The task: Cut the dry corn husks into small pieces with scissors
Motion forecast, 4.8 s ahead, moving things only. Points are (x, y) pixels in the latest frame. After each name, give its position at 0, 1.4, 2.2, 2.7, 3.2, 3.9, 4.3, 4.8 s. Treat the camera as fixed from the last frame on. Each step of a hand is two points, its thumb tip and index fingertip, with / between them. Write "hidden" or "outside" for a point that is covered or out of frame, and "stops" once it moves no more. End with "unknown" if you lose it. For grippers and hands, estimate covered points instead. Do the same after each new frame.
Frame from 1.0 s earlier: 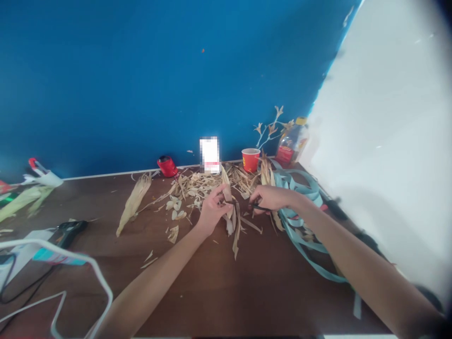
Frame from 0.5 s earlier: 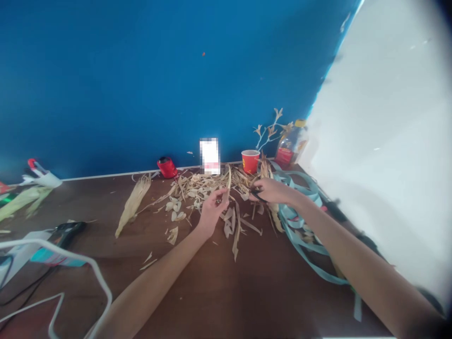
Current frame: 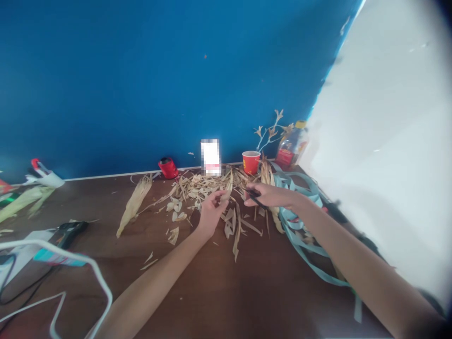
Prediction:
black-handled scissors: (252, 196) (250, 200) (234, 202) (232, 203) (238, 202) (230, 201) stops
strip of dry corn husk: (227, 193) (230, 199) (223, 197) (221, 197) (228, 201) (217, 197) stops
left hand: (227, 201)/(225, 193) (230, 202)/(232, 200) (225, 202)/(222, 194) (222, 201)/(219, 191) (230, 205)/(227, 197) (222, 200)/(215, 193) stops
right hand: (246, 204)/(242, 192) (245, 208)/(249, 209) (233, 207)/(231, 197) (235, 209)/(231, 197) (236, 207)/(233, 196) (234, 211)/(230, 196) (234, 213)/(230, 201) (235, 212)/(231, 200)

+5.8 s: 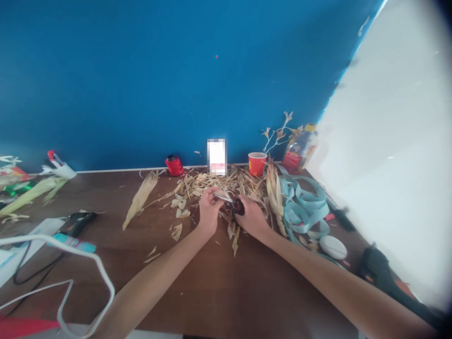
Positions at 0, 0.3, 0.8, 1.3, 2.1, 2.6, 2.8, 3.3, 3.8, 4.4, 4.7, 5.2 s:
left hand: (225, 201)/(217, 190) (225, 200)/(217, 190) (225, 199)/(216, 190) (224, 200)/(214, 189) (218, 195)/(213, 186) (217, 194)/(212, 185) (217, 194)/(212, 185) (219, 198)/(215, 184) stops

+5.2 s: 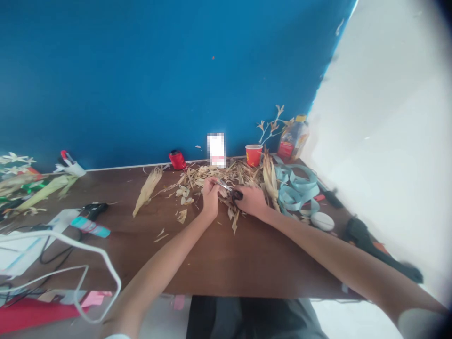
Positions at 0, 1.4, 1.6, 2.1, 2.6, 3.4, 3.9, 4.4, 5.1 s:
strip of dry corn husk: (215, 182) (212, 183) (212, 184) (216, 185) (216, 184) (222, 185) (223, 185) (224, 184) (214, 179)
left hand: (220, 187)/(217, 182) (220, 183)/(217, 179) (220, 182)/(219, 181) (225, 184)/(219, 178) (222, 183)/(222, 184) (223, 182)/(227, 189) (228, 186)/(227, 186) (231, 190)/(231, 189) (222, 182)/(222, 183)
right hand: (237, 199)/(234, 192) (238, 197)/(237, 192) (239, 197)/(237, 192) (240, 196)/(237, 192) (239, 195)/(237, 187) (238, 194)/(237, 187) (240, 192)/(238, 183) (242, 193)/(234, 180) (239, 194)/(235, 185)

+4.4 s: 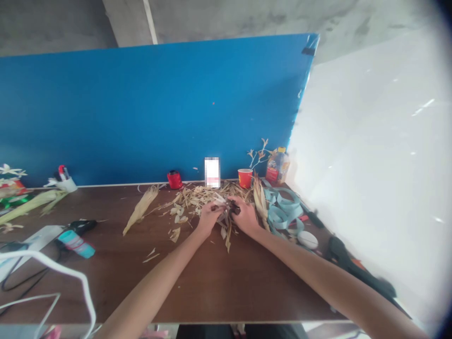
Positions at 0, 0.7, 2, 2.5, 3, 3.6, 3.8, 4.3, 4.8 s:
strip of dry corn husk: (219, 202) (210, 197) (218, 203) (218, 202) (219, 205) (212, 197) stops
left hand: (225, 208)/(224, 208) (217, 201)/(217, 202) (218, 202)/(225, 207) (223, 207)/(227, 210) (222, 204)/(224, 206) (215, 200)/(217, 204) (217, 200)/(217, 201) (215, 200)/(217, 203) (214, 201)/(215, 206)

